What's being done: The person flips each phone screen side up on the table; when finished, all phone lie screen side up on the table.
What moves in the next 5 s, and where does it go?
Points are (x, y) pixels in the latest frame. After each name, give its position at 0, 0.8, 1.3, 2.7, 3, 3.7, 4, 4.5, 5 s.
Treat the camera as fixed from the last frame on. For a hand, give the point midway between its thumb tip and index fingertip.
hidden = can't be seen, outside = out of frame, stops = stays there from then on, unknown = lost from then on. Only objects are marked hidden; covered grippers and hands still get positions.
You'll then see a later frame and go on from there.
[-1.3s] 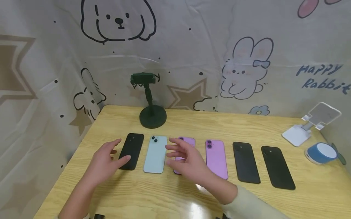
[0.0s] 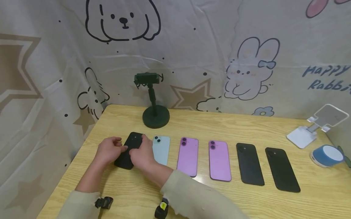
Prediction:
black phone: (130, 150) (123, 151) (119, 147) (127, 146) (128, 148) stops
left hand: (125, 142) (119, 145) (117, 141) (123, 138) (123, 141) (123, 144) (123, 144) (124, 142) (147, 143)
right hand: (138, 141) (136, 147) (127, 144) (137, 141) (137, 143) (136, 146) (136, 145) (139, 145) (162, 142)

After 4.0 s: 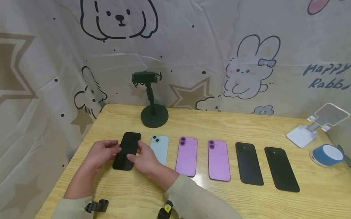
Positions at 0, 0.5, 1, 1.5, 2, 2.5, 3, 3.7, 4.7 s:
light blue phone: (159, 152) (159, 152) (159, 152) (159, 152) (156, 153) (155, 153) (155, 150) (156, 145) (156, 145)
left hand: (121, 144) (122, 142) (146, 143) (150, 141) (151, 143) (150, 145) (150, 143) (151, 136) (154, 138)
right hand: (134, 146) (137, 145) (160, 142) (166, 140) (166, 140) (164, 143) (163, 142) (160, 144) (157, 140)

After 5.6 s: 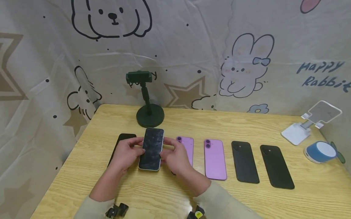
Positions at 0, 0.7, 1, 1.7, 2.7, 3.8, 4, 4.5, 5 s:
purple phone: (184, 154) (184, 154) (184, 154) (184, 154) (184, 154) (184, 149) (184, 149) (186, 147) (187, 145)
left hand: (144, 143) (145, 146) (146, 146) (153, 143) (176, 146) (177, 144) (177, 144) (181, 143) (179, 140)
right hand: (162, 144) (161, 147) (160, 148) (170, 148) (193, 147) (191, 148) (188, 147) (186, 146) (187, 142)

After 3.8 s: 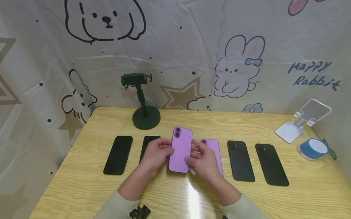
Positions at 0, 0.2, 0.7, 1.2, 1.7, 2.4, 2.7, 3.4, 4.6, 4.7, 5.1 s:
left hand: (173, 145) (174, 145) (177, 144) (175, 140) (173, 141) (174, 147) (174, 149) (172, 151) (204, 150) (204, 150) (201, 148)
right hand: (188, 148) (185, 147) (182, 146) (183, 142) (186, 144) (189, 147) (189, 148) (188, 152) (219, 147) stops

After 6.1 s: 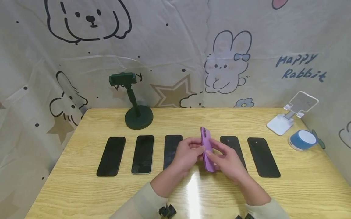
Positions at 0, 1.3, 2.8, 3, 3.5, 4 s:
left hand: (203, 143) (197, 143) (197, 146) (199, 145) (224, 149) (225, 149)
right hand: (206, 145) (212, 144) (213, 148) (219, 146) (240, 147) (237, 149)

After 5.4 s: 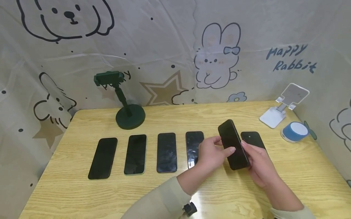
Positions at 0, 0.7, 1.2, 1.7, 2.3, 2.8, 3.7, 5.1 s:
dark gray phone: (234, 145) (232, 147) (230, 149) (227, 150) stops
black phone: (256, 148) (256, 148) (256, 148) (256, 148) (256, 148) (256, 148) (265, 153) (266, 150)
left hand: (225, 141) (220, 143) (222, 145) (221, 145) (229, 144) (251, 149) (252, 146) (257, 139)
right hand: (236, 142) (239, 141) (237, 143) (233, 145) (250, 143) (262, 142) (266, 148) (273, 145)

